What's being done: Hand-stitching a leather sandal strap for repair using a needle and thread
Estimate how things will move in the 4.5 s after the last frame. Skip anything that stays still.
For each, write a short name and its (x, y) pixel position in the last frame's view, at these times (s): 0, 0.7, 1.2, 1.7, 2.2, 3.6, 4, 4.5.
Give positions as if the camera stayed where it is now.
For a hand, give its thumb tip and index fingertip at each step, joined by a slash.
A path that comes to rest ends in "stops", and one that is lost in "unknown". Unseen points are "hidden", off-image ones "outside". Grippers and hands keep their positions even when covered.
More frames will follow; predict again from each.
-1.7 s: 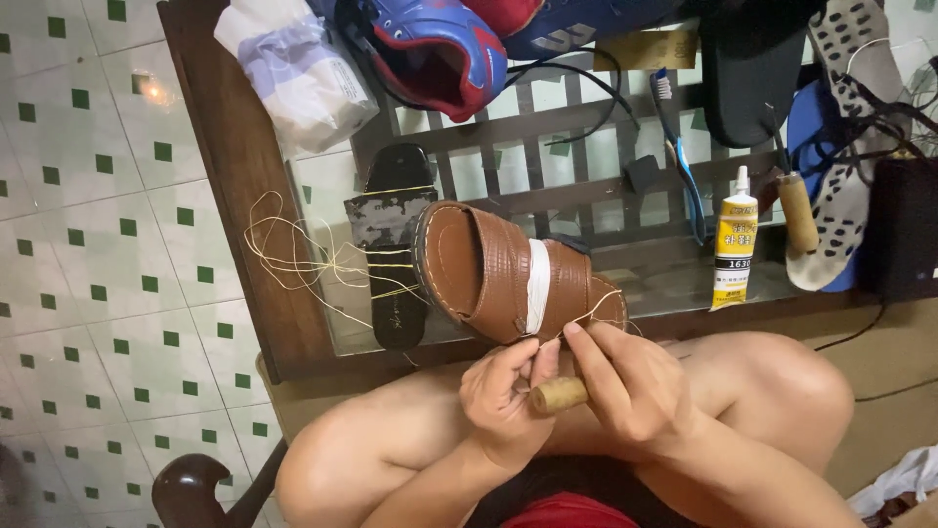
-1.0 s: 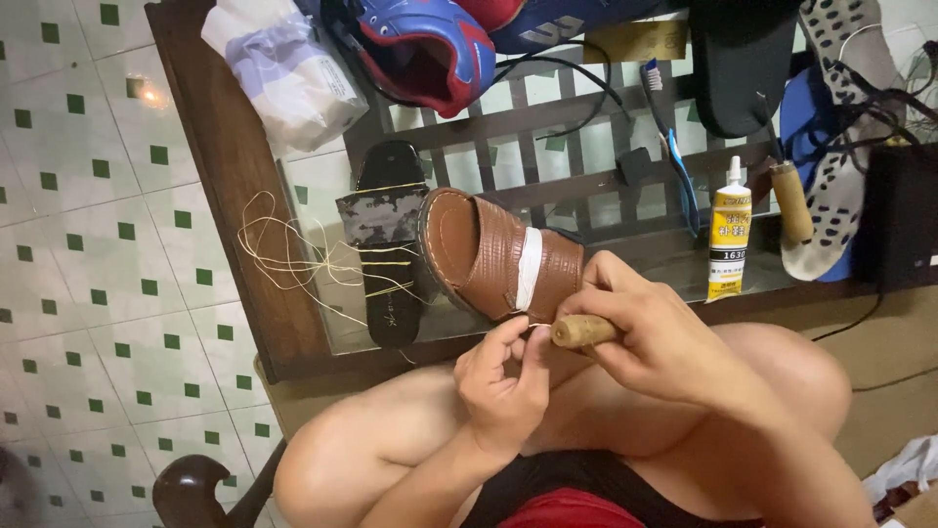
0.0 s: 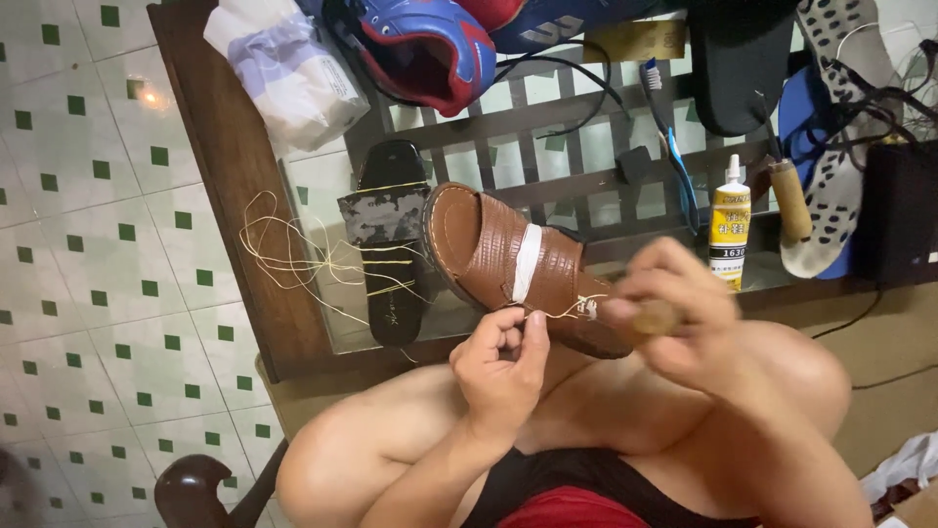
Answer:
wooden-handled stitching awl: (645, 317) (645, 454) (644, 452) (643, 455) (628, 446) (713, 361) (706, 336) (696, 337)
right hand: (611, 312)/(615, 301) (603, 431)/(610, 413) (598, 419)/(606, 404) (600, 414)/(607, 404) (595, 407)/(599, 398) (670, 347)/(650, 339) (669, 332)/(645, 327) (658, 335)/(636, 331)

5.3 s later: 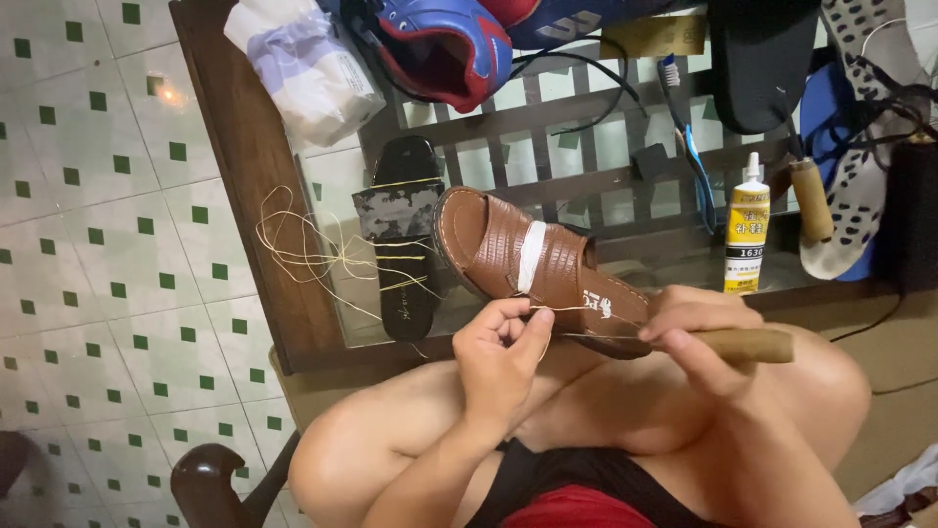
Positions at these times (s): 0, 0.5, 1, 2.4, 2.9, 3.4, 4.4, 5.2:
wooden-handled stitching awl: (715, 343) (699, 331) (751, 344) (647, 350) (629, 363) (638, 340) (608, 362) (586, 382)
short beige stitching thread: (560, 309) (560, 310) (555, 310) (557, 313) (563, 310) (566, 313) (571, 300) (581, 301)
left hand: (544, 319)/(538, 309) (547, 315)/(539, 307) (547, 313)/(537, 307) (539, 321)/(546, 313) (555, 325)/(543, 309) (563, 321)/(545, 314) (557, 312)/(552, 319) (558, 326)/(556, 324)
right hand: (673, 343)/(651, 347) (659, 322)/(632, 325) (701, 342)/(684, 355) (590, 314)/(583, 304) (587, 310)/(581, 302) (593, 293)/(588, 292) (583, 321)/(583, 315) (589, 333)/(586, 319)

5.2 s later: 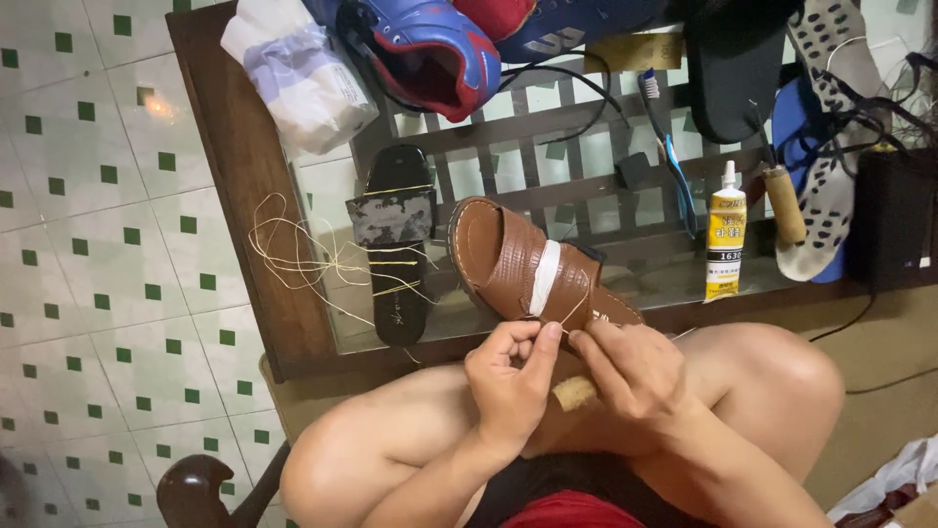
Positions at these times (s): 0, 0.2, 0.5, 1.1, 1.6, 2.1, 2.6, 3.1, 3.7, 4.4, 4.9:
wooden-handled stitching awl: (580, 389) (583, 392) (588, 393) (576, 384) (602, 349) (618, 363) (577, 379) (575, 384) (576, 361) (601, 315) (613, 301)
short beige stitching thread: (575, 309) (577, 311) (578, 311) (586, 305) (568, 331) (577, 316) (583, 314) (581, 315) (563, 323) (547, 327) (554, 325)
right hand: (583, 341)/(580, 328) (586, 346)/(582, 329) (587, 342)/(583, 329) (582, 342)/(577, 316) (607, 358)/(575, 331) (587, 340)/(588, 313) (584, 335)/(585, 322) (576, 346)/(580, 333) (572, 343)/(577, 324) (570, 332)/(570, 308) (575, 325)/(587, 289)

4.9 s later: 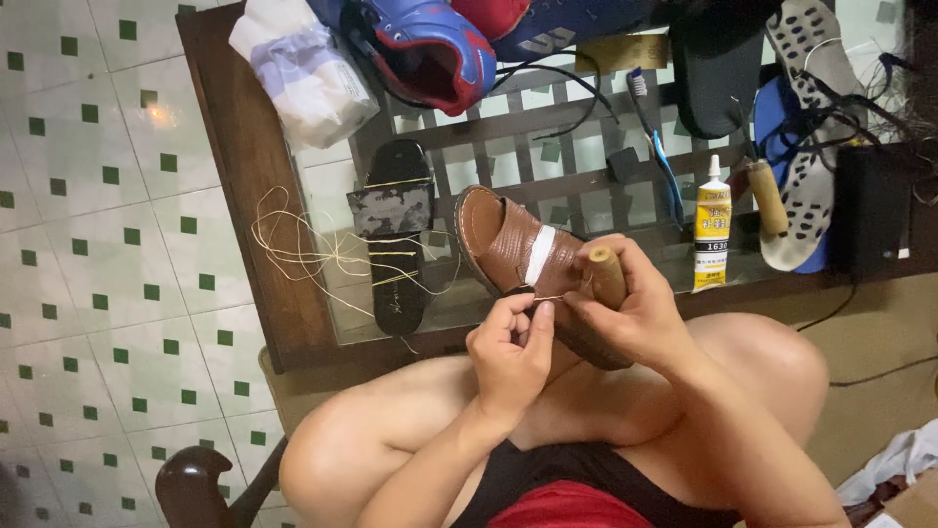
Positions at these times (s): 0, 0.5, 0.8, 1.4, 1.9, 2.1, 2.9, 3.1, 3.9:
wooden-handled stitching awl: (605, 274) (639, 286) (723, 351) (705, 326) (695, 324) (693, 319) (680, 305) (680, 305) (581, 362)
short beige stitching thread: (550, 299) (567, 303) (574, 298) (575, 292) (576, 292) (576, 293) (570, 296) (570, 296) (561, 296)
right hand: (569, 299)/(580, 263) (597, 283)/(626, 305) (715, 343)/(688, 338) (681, 319)/(664, 304) (669, 316)/(658, 305) (673, 312)/(657, 304) (648, 298)/(630, 306) (646, 301)/(627, 304) (558, 362)/(559, 325)

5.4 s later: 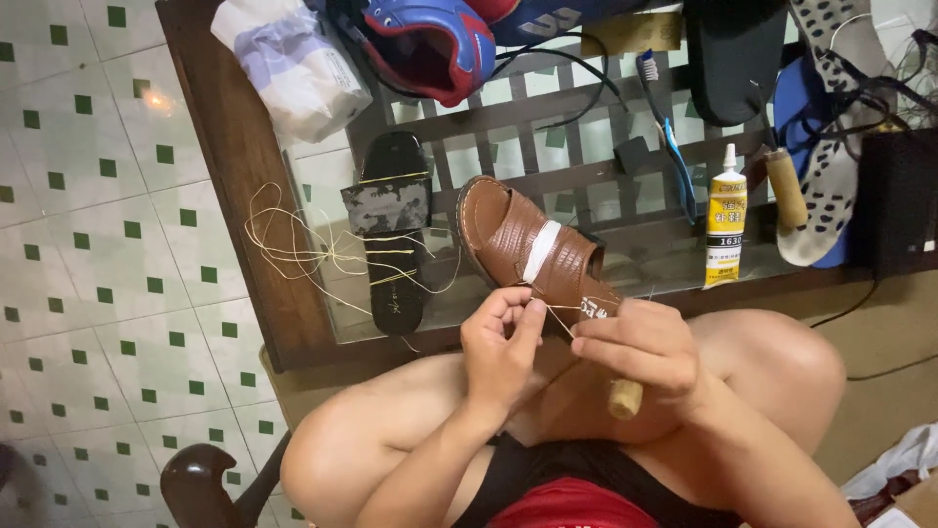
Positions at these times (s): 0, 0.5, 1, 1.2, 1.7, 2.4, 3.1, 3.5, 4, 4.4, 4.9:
wooden-handled stitching awl: (626, 393) (618, 317) (617, 315) (616, 313) (615, 305) (585, 350) (581, 346) (570, 356) (580, 339) (606, 301) (606, 306)
short beige stitching thread: (558, 315) (562, 300) (564, 298) (564, 300) (567, 300) (573, 303) (575, 302) (570, 310) (561, 310) (556, 305) (554, 307)
right hand: (610, 413)/(572, 346) (589, 275)/(586, 278) (586, 280)/(586, 281) (581, 280)/(582, 278) (582, 273)/(586, 273) (577, 331)/(576, 307) (574, 334)/(578, 308) (576, 328)/(578, 308) (569, 317)/(564, 310) (582, 309)/(592, 298) (576, 312)/(573, 286)

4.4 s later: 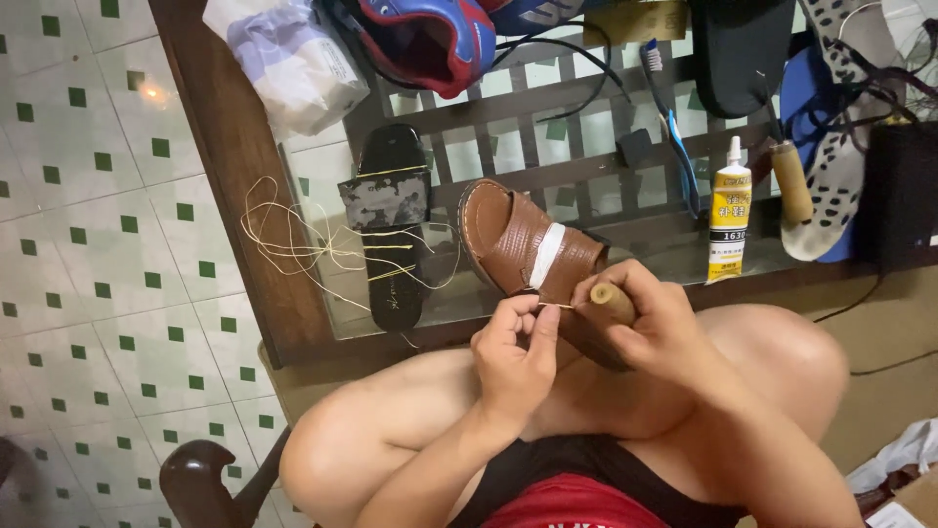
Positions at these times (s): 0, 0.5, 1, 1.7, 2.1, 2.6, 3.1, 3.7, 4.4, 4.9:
wooden-handled stitching awl: (610, 301) (610, 307) (614, 288) (613, 343) (604, 339) (583, 352) (572, 360) (614, 299) (619, 288) (618, 302)
right hand: (585, 309)/(595, 298) (579, 312)/(577, 285) (583, 304)/(588, 285) (581, 323)/(583, 321) (574, 320)/(572, 309) (572, 336)/(579, 309) (564, 325)/(563, 319) (577, 308)/(586, 290) (589, 305)/(579, 270) (590, 311)/(583, 274)

